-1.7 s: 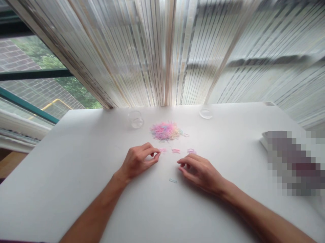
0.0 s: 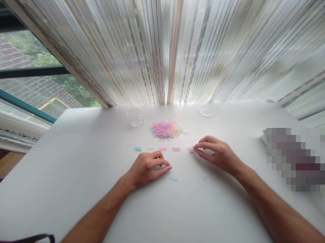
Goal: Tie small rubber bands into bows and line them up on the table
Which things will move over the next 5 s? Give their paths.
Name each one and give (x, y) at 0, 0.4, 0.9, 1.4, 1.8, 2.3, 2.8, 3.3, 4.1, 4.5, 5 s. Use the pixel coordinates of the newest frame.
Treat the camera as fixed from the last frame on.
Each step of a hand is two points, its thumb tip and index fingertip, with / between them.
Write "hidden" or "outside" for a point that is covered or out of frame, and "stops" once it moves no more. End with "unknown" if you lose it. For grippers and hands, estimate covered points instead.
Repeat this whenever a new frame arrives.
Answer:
light blue paper clip: (174, 179) (174, 179) (174, 179) (174, 179) (174, 180) (174, 175) (172, 172) (172, 170) (172, 169) (172, 169) (172, 166)
purple paper clip: (192, 148) (194, 154) (193, 158) (192, 155) (191, 153) hidden hidden hidden hidden hidden hidden
left hand: (168, 166)/(169, 167) (167, 165)/(167, 167) (167, 165)/(167, 166) (169, 181)/(170, 175) (170, 177)/(171, 179) (169, 173)/(170, 175) (168, 170)/(169, 172) (167, 169)/(169, 171) (167, 168)/(169, 171) (167, 169)/(169, 171) (167, 165)/(168, 167)
right hand: (197, 150)/(193, 152) (200, 156)/(197, 157) (202, 164)/(196, 165) (201, 159)/(194, 158) (192, 156)/(187, 147) (193, 153)/(189, 149) stops

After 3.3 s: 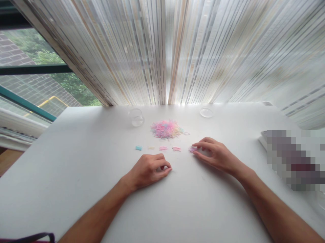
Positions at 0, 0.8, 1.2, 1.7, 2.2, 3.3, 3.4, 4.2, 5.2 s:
light blue paper clip: (173, 169) (172, 169) (172, 169) (172, 165) (178, 170) (154, 149) (142, 144) (137, 148) (139, 147)
left hand: (168, 168)/(169, 170) (167, 168)/(169, 170) (168, 168)/(169, 170) (167, 164)/(168, 166) (174, 171)/(175, 172) (151, 152)/(152, 153) (141, 146)/(140, 147) (136, 149)/(135, 150) (138, 150)/(137, 147)
right hand: (195, 152)/(192, 149) (194, 152)/(191, 149) (194, 153)/(190, 150) (196, 152)/(191, 150) (182, 172)/(178, 170) (183, 169)/(181, 172) stops

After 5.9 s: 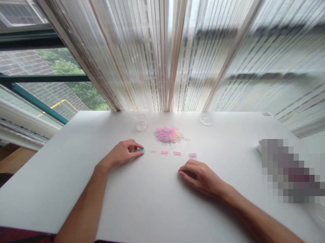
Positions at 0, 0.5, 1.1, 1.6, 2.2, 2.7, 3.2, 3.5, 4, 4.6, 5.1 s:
left hand: (143, 153)/(143, 150) (145, 137)/(144, 141) (164, 132)/(167, 130) (156, 134)/(159, 132) (158, 130)/(159, 131) (163, 127)/(163, 128) (165, 127)/(165, 129) (168, 125)/(167, 127) (174, 156)/(174, 158) (172, 177)/(175, 175) (170, 178)/(175, 175)
right hand: (182, 173)/(180, 175) (196, 155)/(194, 160) (206, 140)/(201, 139) (204, 142)/(200, 142) (204, 142)/(200, 142) (204, 142)/(200, 142) (204, 143)/(200, 142) (204, 143)/(199, 142) (196, 155)/(190, 153) (181, 179)/(182, 176) (181, 177)/(179, 178)

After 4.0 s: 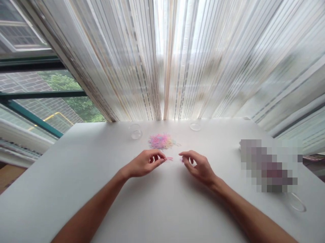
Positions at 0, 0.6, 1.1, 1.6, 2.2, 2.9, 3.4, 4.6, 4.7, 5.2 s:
pink paper clip: hidden (168, 178) (167, 179) (168, 179) (169, 177) (168, 174) (168, 173) (169, 162) stops
left hand: (164, 161)/(165, 163) (164, 181)/(167, 179) (162, 183)/(167, 179) (163, 182)/(167, 181) (162, 186)/(167, 180) (164, 175)/(166, 175) (164, 172)/(166, 173) (166, 161)/(167, 160) (167, 161)/(167, 161) (158, 156)/(159, 156)
right hand: (185, 159)/(179, 157) (173, 182)/(173, 180) (173, 181)/(171, 182) (173, 181)/(171, 183) (176, 179)/(174, 181) (175, 174)/(174, 177) (175, 172)/(174, 174) (177, 169)/(175, 171) (177, 169)/(174, 170) (174, 170)/(169, 163)

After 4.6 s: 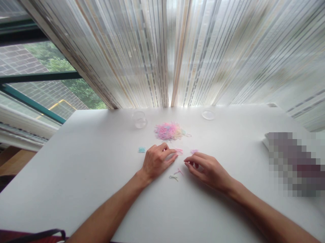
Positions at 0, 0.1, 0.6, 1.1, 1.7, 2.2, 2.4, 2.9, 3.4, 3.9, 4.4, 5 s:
yellow paper clip: (174, 178) (174, 178) (174, 178) (174, 178) (174, 178) (174, 178) (174, 178) (174, 178) (175, 178) (173, 178) (176, 178) (155, 154)
left hand: (175, 153)/(176, 152) (176, 153)/(176, 153) (166, 148)/(167, 148) (162, 154)/(165, 154) (161, 154)/(163, 154) (163, 155)/(167, 154) (164, 155)/(167, 154) (166, 162)/(169, 162) (167, 178)/(171, 178) (168, 180)/(172, 180) (171, 181)/(174, 181) (152, 157)/(153, 157)
right hand: (188, 163)/(185, 164) (188, 163)/(185, 164) (184, 163)/(178, 156) (184, 160)/(178, 153) (181, 152)/(177, 146) (181, 153)/(177, 150) (181, 152)/(177, 151) (183, 152)/(179, 149) (182, 178)/(180, 177) (180, 179)/(180, 181) stops

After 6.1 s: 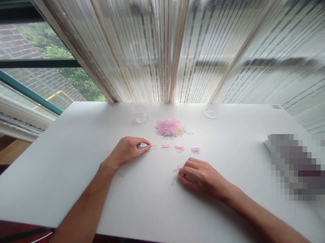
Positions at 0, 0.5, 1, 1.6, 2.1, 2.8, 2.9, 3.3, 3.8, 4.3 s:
light blue paper clip: (121, 175) (121, 175) (123, 171) (139, 137) (140, 145) (141, 144) hidden hidden hidden hidden
left hand: (149, 146)/(148, 147) (123, 159)/(124, 158) (122, 169)/(122, 172) (141, 136)/(138, 137) (139, 144)/(137, 146) (139, 143)/(136, 145) (140, 142)/(137, 143) (153, 150)/(155, 145) (153, 148)/(155, 147) (142, 146)/(146, 141)

